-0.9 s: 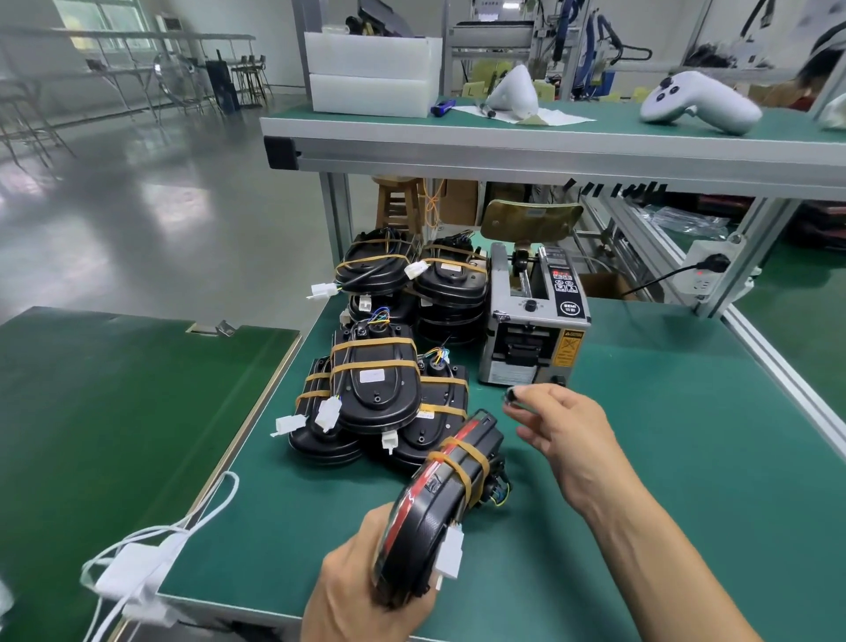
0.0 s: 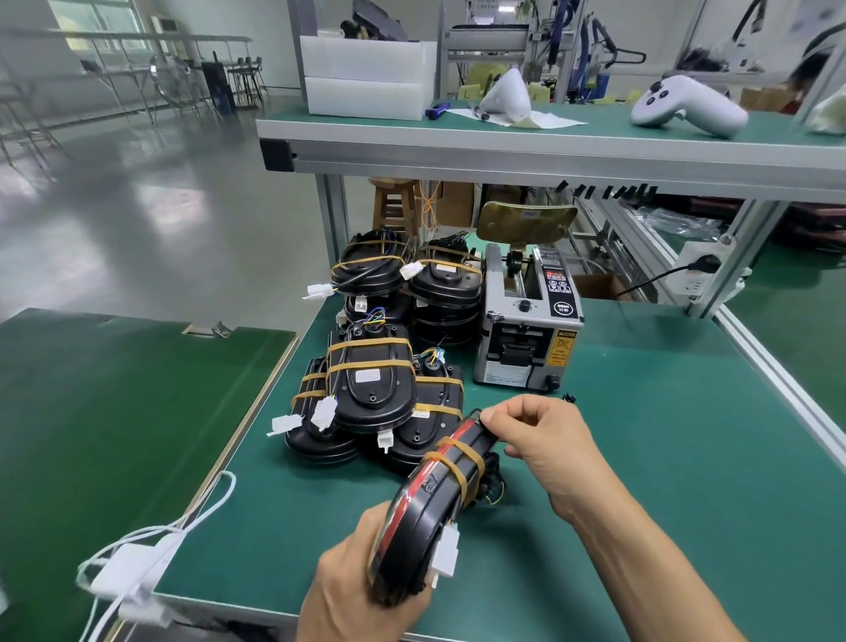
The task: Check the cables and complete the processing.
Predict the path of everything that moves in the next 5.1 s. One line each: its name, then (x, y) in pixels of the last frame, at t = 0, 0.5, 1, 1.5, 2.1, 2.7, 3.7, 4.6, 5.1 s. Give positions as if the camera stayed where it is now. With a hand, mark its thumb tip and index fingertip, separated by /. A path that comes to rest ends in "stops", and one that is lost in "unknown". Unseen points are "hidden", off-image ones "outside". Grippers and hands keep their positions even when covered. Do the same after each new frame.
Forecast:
black oval device with red stripe and rubber bands: (432, 506) (433, 506) (432, 507) (432, 509) (451, 502) (445, 503) (433, 499) stops
left hand: (447, 541)/(408, 500) (449, 546)/(412, 495) (446, 543)/(411, 494) (440, 546)/(409, 500) (448, 595)/(446, 534) (446, 599)/(424, 481) (455, 609)/(416, 507) (452, 609)/(412, 508) (454, 618)/(420, 509)
right hand: (482, 414)/(487, 427) (483, 416)/(485, 427) (481, 417)/(484, 414) (465, 425)/(474, 412) (476, 431)/(471, 410) (450, 447)/(450, 402) (529, 363)/(533, 351) (526, 344)/(517, 345) (509, 367)/(503, 374)

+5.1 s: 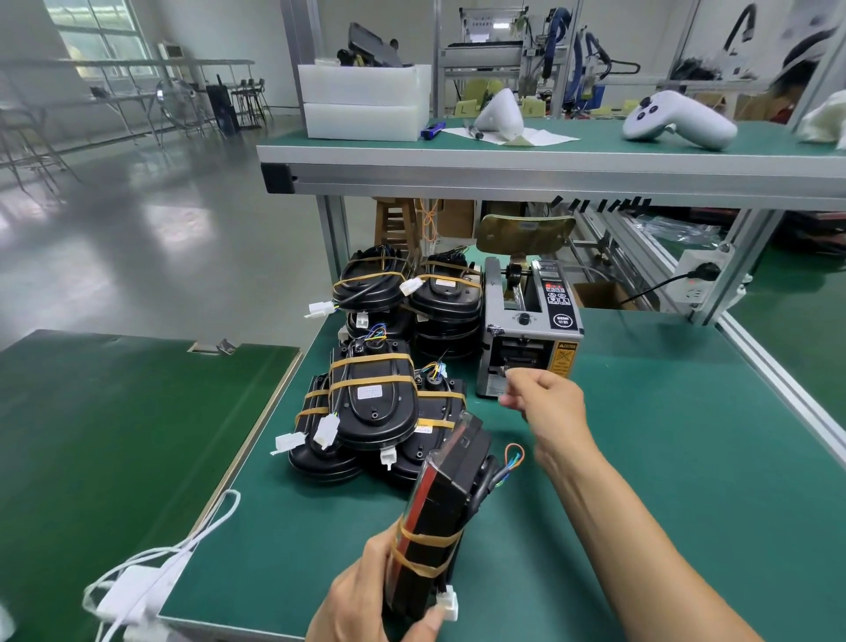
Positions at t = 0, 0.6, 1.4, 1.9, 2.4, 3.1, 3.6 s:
black oval device with red stripe and rubber bands: (439, 516) (442, 520) (440, 520) (439, 524) (443, 526) (439, 522) (445, 549)
left hand: (460, 638)/(424, 526) (455, 638)/(425, 535) (457, 638)/(422, 531) (453, 636)/(420, 527) (455, 640)/(419, 523) (427, 600)/(412, 521) (392, 506)/(409, 518)
right hand: (510, 381)/(505, 387) (472, 434)/(485, 453) (466, 442)/(478, 459) (467, 445)/(479, 440) (472, 427)/(476, 427) (490, 437)/(481, 408) (525, 515)/(518, 510)

